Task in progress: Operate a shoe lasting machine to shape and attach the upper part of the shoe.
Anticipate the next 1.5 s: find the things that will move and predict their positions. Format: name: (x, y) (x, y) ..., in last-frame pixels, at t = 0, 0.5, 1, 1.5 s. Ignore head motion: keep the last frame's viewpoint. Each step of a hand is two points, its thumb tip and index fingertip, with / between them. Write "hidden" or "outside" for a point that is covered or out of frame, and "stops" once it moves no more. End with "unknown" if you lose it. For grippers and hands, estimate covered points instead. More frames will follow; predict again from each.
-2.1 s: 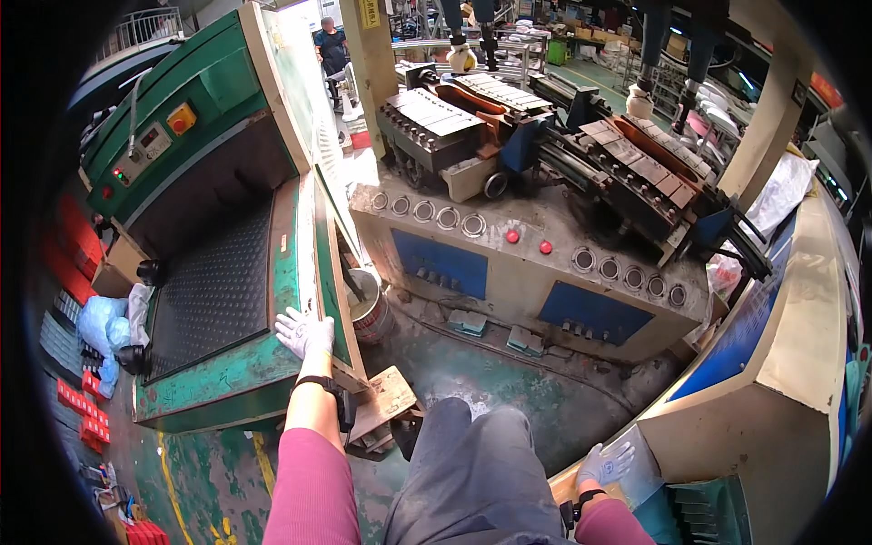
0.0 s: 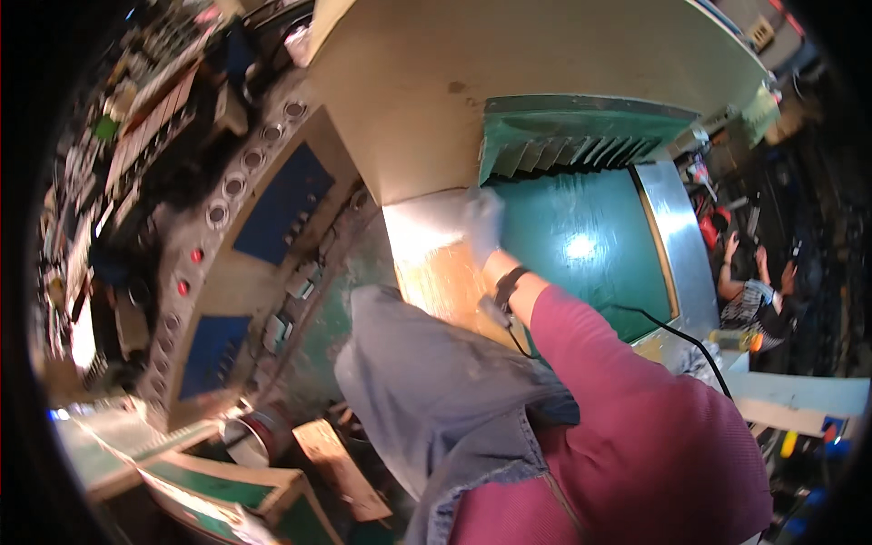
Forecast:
green strip curtain: (579, 136) (600, 135) (613, 103) (620, 105)
right hand: (506, 188)/(515, 184) (599, 134)/(586, 136) (663, 62)/(654, 58) (560, 200)/(550, 203)

